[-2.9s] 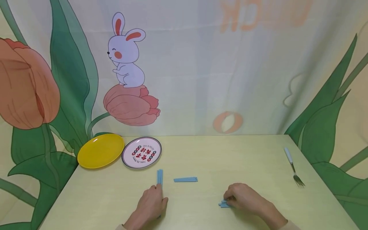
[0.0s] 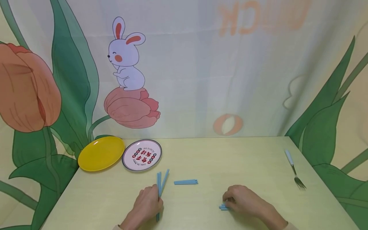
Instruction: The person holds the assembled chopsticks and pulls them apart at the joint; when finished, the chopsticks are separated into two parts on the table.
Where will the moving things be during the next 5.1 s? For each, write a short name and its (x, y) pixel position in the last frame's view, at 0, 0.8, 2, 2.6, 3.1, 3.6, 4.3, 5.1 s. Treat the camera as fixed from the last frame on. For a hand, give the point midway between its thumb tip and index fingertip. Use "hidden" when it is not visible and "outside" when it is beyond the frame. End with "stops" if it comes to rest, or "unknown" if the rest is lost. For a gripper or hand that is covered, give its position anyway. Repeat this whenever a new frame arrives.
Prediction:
light blue two-part chopstick (main piece): (163, 188) (162, 189) (164, 184) (169, 185) (174, 186) (178, 187) (183, 189) (188, 190)
left hand: (161, 192) (159, 188) (160, 184) (165, 184) (168, 185) (172, 185) (176, 185) (180, 184)
right hand: (221, 196) (219, 193) (213, 188) (211, 184) (209, 182) (205, 181) (204, 181) (202, 183)

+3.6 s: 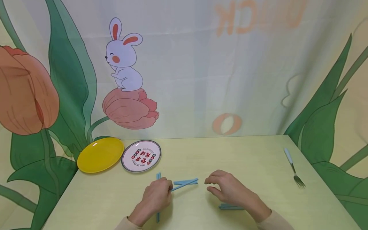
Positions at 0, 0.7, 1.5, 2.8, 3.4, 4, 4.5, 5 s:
light blue two-part chopstick (main piece): (178, 187) (183, 189) (187, 190) (191, 191) (193, 189) (162, 179) (168, 183) (170, 186)
left hand: (171, 185) (176, 185) (180, 185) (184, 186) (186, 183) (163, 175) (168, 178) (170, 180)
right hand: (205, 181) (203, 181) (201, 182) (200, 186) (201, 185) (222, 177) stops

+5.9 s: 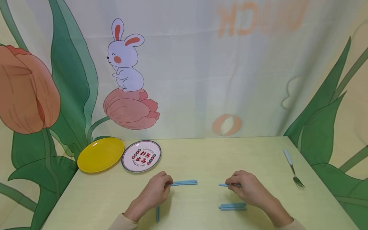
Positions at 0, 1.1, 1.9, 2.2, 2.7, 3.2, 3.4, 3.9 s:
light blue two-part chopstick (main piece): (171, 185) (181, 181) (185, 180) stops
light blue chopstick half: (229, 185) (234, 191) (233, 194) (233, 196) (232, 196) stops
left hand: (173, 179) (182, 175) (185, 175) stops
right hand: (223, 181) (227, 186) (227, 189) (226, 190) (226, 191) stops

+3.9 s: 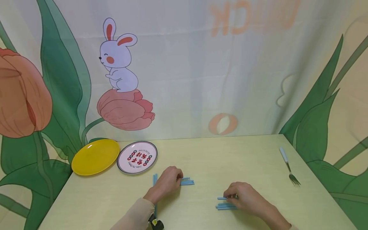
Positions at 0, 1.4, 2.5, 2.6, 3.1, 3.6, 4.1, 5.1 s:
left hand: (182, 173) (182, 175) (181, 174) (180, 174) (175, 178) (169, 185) (163, 193) (157, 198)

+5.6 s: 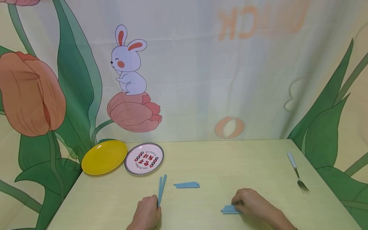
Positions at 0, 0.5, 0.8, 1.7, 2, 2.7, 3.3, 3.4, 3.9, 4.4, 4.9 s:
light blue two-part chopstick (main piece): (160, 198) (162, 198) (162, 195) (172, 178) (178, 175) (191, 174) (196, 175) (196, 175) (196, 174) (169, 169) (174, 171)
left hand: (161, 200) (162, 200) (161, 193) (169, 177) (173, 173) (183, 169) (190, 170) (191, 170) (191, 168) (172, 164) (175, 166)
right hand: (229, 200) (229, 199) (230, 193) (225, 180) (222, 176) (211, 169) (205, 169) (203, 170) (204, 169) (221, 169) (224, 171)

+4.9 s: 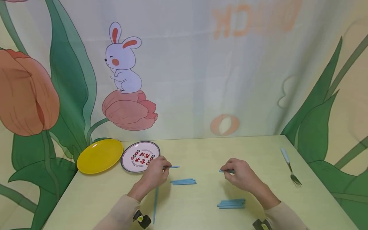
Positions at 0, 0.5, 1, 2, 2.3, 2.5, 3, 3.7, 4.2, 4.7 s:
light blue two-part chopstick (main piece): (170, 167) (174, 169) (177, 172) (180, 176) stops
light blue chopstick half: (228, 171) (228, 175) (229, 178) (229, 184) (229, 185) (229, 186) (228, 190) (228, 192) (227, 195) (227, 196)
left hand: (172, 163) (176, 165) (179, 167) (181, 171) (182, 171) (181, 172) (181, 173) (180, 172) (175, 174) (172, 180)
right hand: (220, 167) (220, 171) (220, 174) (220, 181) (220, 182) (221, 183) (221, 186) (221, 187) (220, 189) (220, 190)

